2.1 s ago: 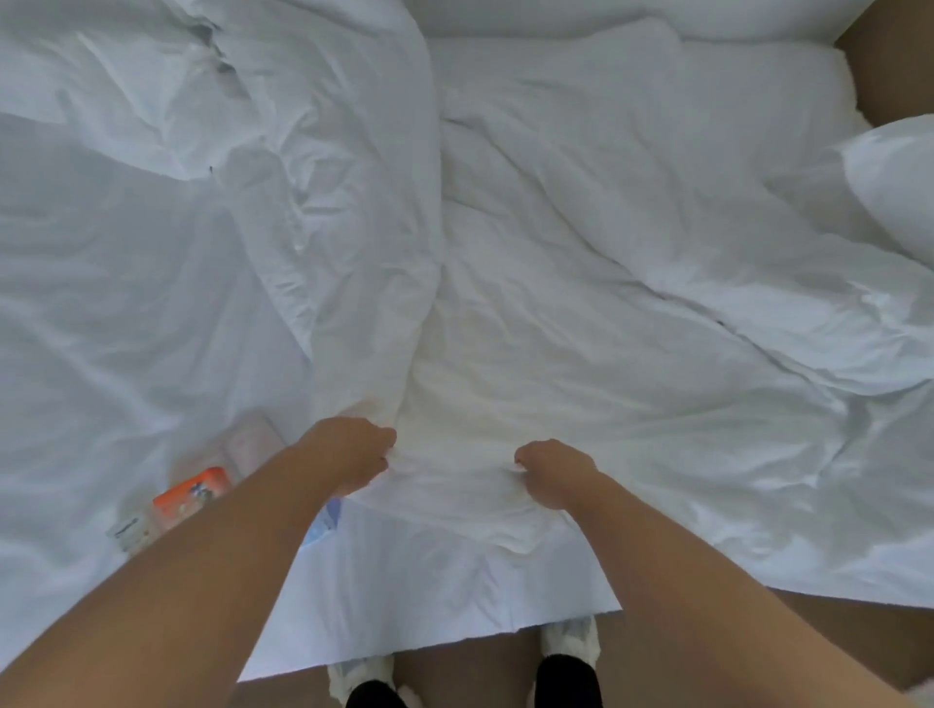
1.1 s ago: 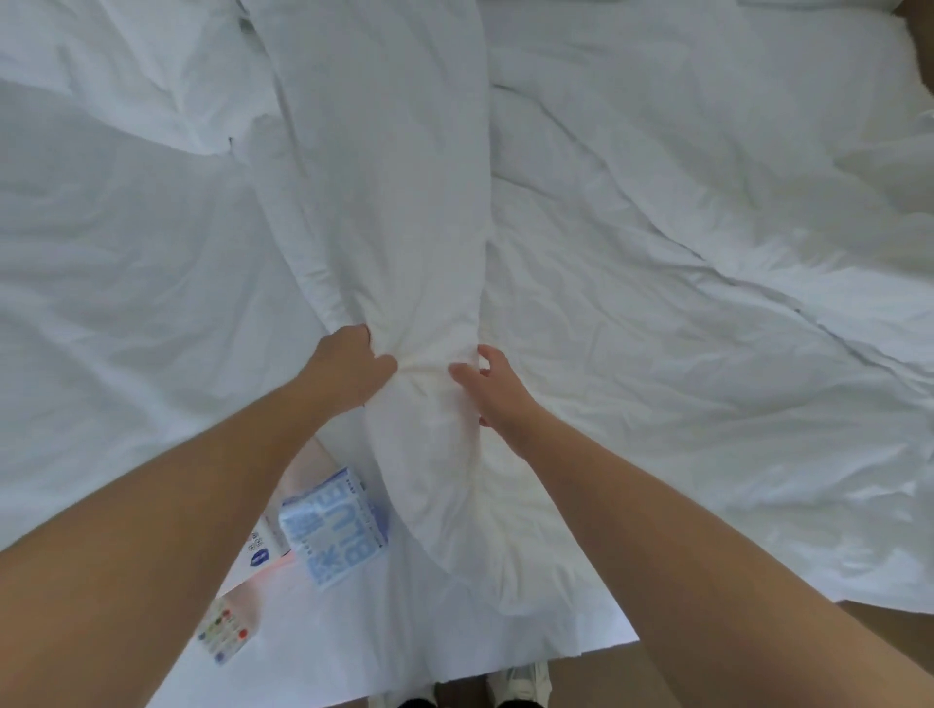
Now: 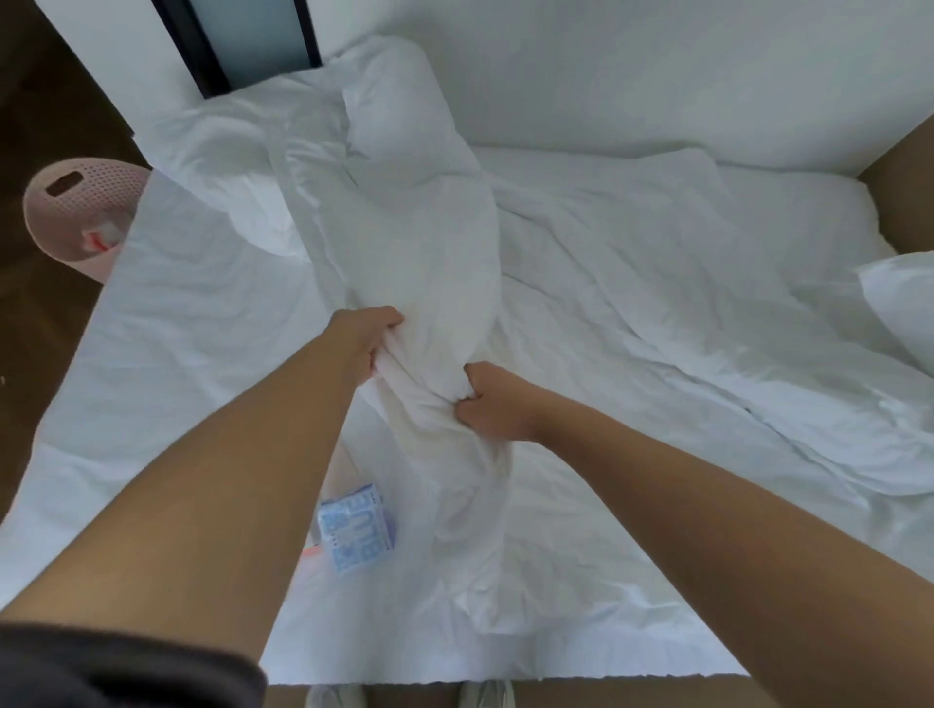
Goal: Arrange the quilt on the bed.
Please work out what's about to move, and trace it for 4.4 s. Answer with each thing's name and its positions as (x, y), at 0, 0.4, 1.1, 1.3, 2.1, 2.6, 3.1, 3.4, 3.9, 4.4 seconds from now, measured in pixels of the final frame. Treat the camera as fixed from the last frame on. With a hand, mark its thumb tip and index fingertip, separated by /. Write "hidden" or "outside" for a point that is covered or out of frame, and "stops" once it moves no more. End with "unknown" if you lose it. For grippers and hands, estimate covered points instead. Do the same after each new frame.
white quilt: (562, 343) (460, 349) (422, 368) (388, 370) (303, 335) (191, 376) (473, 362) stops
left hand: (409, 316)/(393, 319) (186, 418)/(177, 429) (253, 398)/(254, 400) (181, 406)/(180, 397) (107, 380)/(99, 358) outside outside (184, 503)/(188, 441) (552, 548)/(556, 501) (781, 528)/(771, 491)
right hand: (465, 406)/(447, 399) (318, 486)/(325, 438) (294, 537)/(298, 501) (265, 473)/(289, 439) (115, 416)/(125, 372) outside/(34, 481) (136, 554)/(146, 496) (257, 523)/(269, 464) (641, 544)/(643, 493) (917, 563)/(921, 522)

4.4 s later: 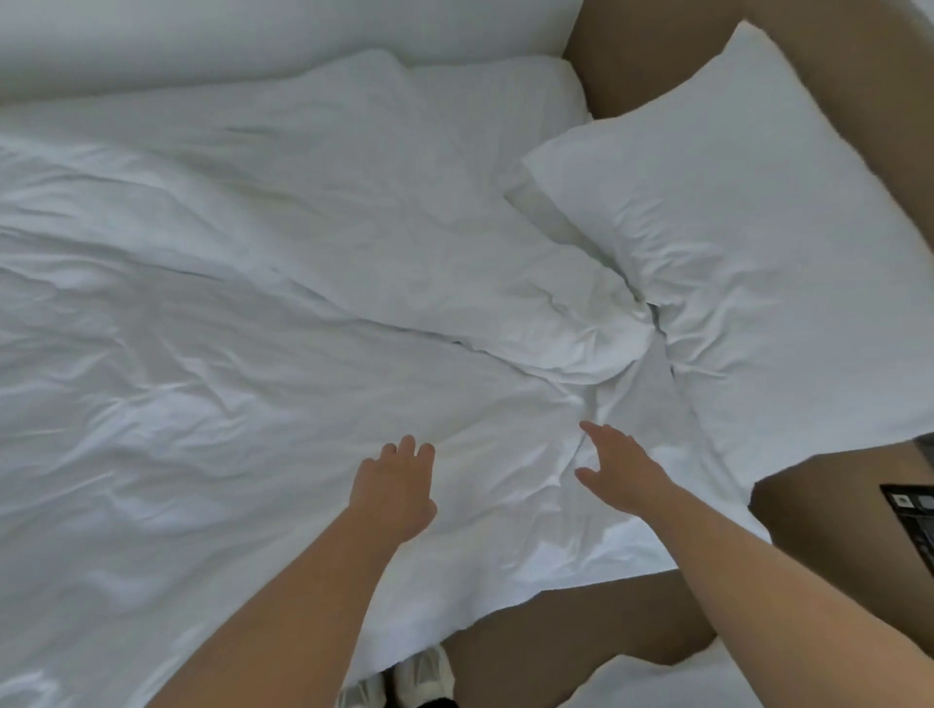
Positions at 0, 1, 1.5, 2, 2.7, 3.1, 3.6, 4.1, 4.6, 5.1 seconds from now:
white quilt: (263, 350) (465, 302) (426, 287) (533, 216) (509, 236) (491, 205) (464, 152) (495, 158) (448, 154) (484, 164)
left hand: (428, 487)/(426, 445) (573, 319)/(546, 303) (573, 327)/(585, 298) (702, 168)/(719, 132) (602, 192)/(586, 178) (559, 169)/(543, 178) (502, 117)/(481, 122) (498, 84)/(492, 95) (535, 124)/(520, 123) (517, 77)/(474, 60)
right hand: (574, 464)/(584, 417) (643, 367)/(620, 346) (544, 255)/(543, 255) (706, 52)/(677, 51) (656, 150)/(652, 143) (646, 156)/(642, 144) (591, 135)/(605, 141) (591, 150)/(593, 155) (572, 137)/(575, 133) (544, 159)/(564, 127)

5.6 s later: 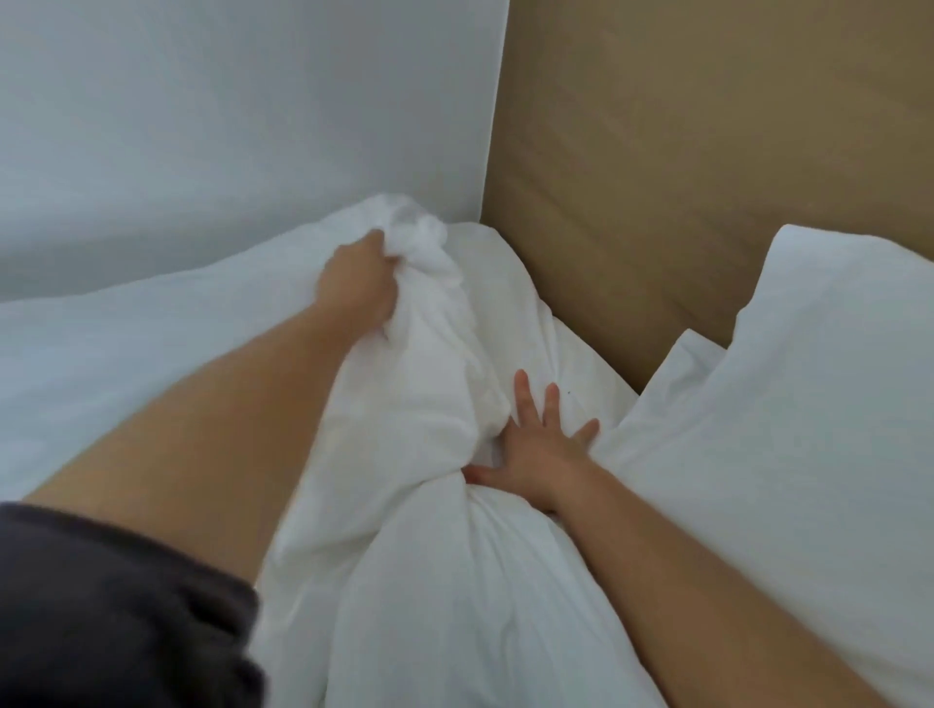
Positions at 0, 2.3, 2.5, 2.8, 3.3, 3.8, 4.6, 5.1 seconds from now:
white quilt: (336, 453) outside outside outside hidden hidden hidden hidden

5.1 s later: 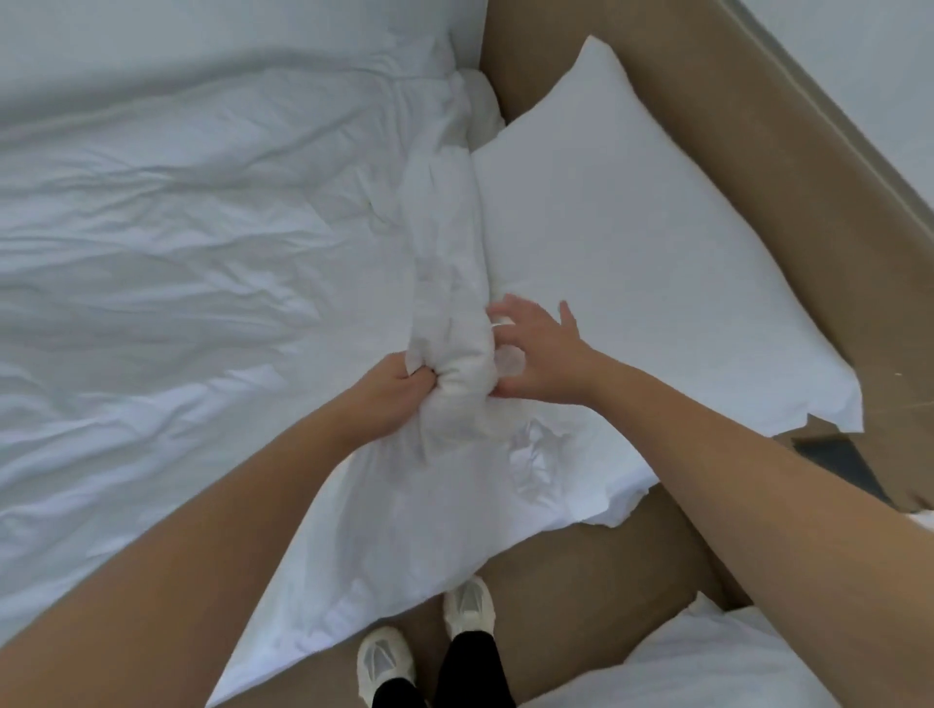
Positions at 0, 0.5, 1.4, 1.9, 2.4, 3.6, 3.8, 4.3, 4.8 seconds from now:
white quilt: (219, 321) (252, 251) (239, 241) (298, 233) (332, 198) (207, 316) (207, 316) (207, 316) outside
left hand: (426, 364)/(450, 368) (419, 352)/(398, 333) (342, 297)/(306, 267) (399, 297)/(388, 293) (385, 190)/(370, 180) (70, 453)/(49, 408) outside outside outside
right hand: (479, 392)/(474, 356) (499, 258)/(496, 263) (438, 238)/(442, 247) (511, 293)/(543, 301) (533, 237)/(543, 255) (199, 386)/(197, 333) (126, 415)/(119, 361) (3, 504)/outside outside

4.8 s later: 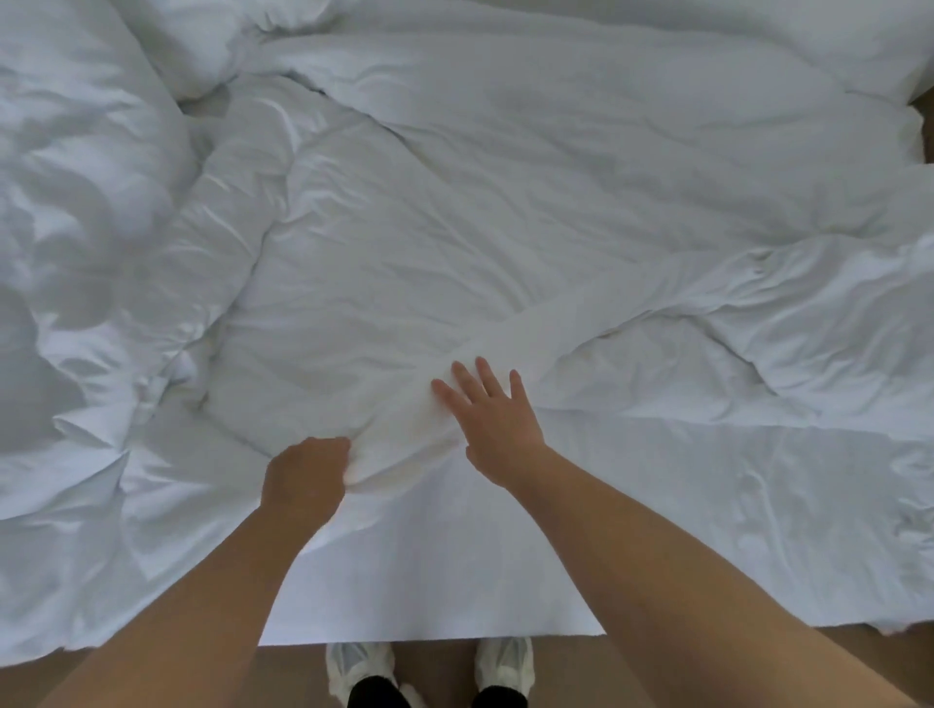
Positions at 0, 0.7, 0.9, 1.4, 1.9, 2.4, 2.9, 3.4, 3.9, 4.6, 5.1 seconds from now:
white quilt: (438, 263) (476, 227) (463, 196) (336, 213) (287, 194) (247, 231) (260, 172) (274, 218) (184, 211) (230, 276) (227, 242)
left hand: (325, 474)/(335, 466) (308, 324)/(314, 328) (308, 235)/(268, 189) (144, 379)/(142, 348) (104, 352)/(116, 283) (21, 418)/(19, 378) (40, 216)/outside (53, 360)/(81, 321) outside outside outside
right hand: (478, 434)/(440, 372) (476, 333)/(476, 328) (481, 257)/(470, 197) (317, 369)/(306, 302) (256, 339)/(240, 268) (277, 352)/(245, 300) (265, 273)/(255, 207) (284, 339)/(259, 303) (174, 429)/(163, 418) (237, 431)/(229, 389) (333, 301)/(332, 304)

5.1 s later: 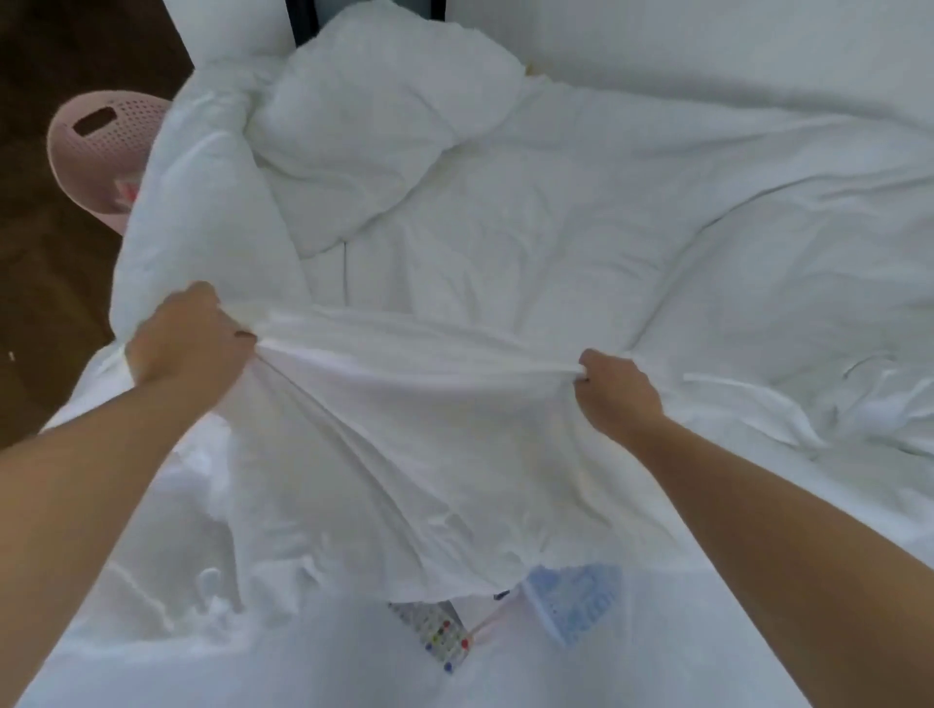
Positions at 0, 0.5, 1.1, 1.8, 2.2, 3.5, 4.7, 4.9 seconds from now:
white quilt: (511, 321) (510, 294) (461, 304) (418, 306) (414, 304) (526, 293) (692, 296) (692, 296)
left hand: (239, 322)/(211, 309) (385, 351)/(358, 303) (134, 346)/(78, 334) (64, 390)/(12, 432) outside (432, 511)/(456, 441) (850, 425)/(837, 404) (871, 411)/(855, 392)
right hand: (592, 376)/(583, 378) (491, 369)/(504, 329) (321, 390)/(337, 342) (248, 410)/(265, 365) (249, 413)/(260, 370) (613, 500)/(624, 425) outside outside

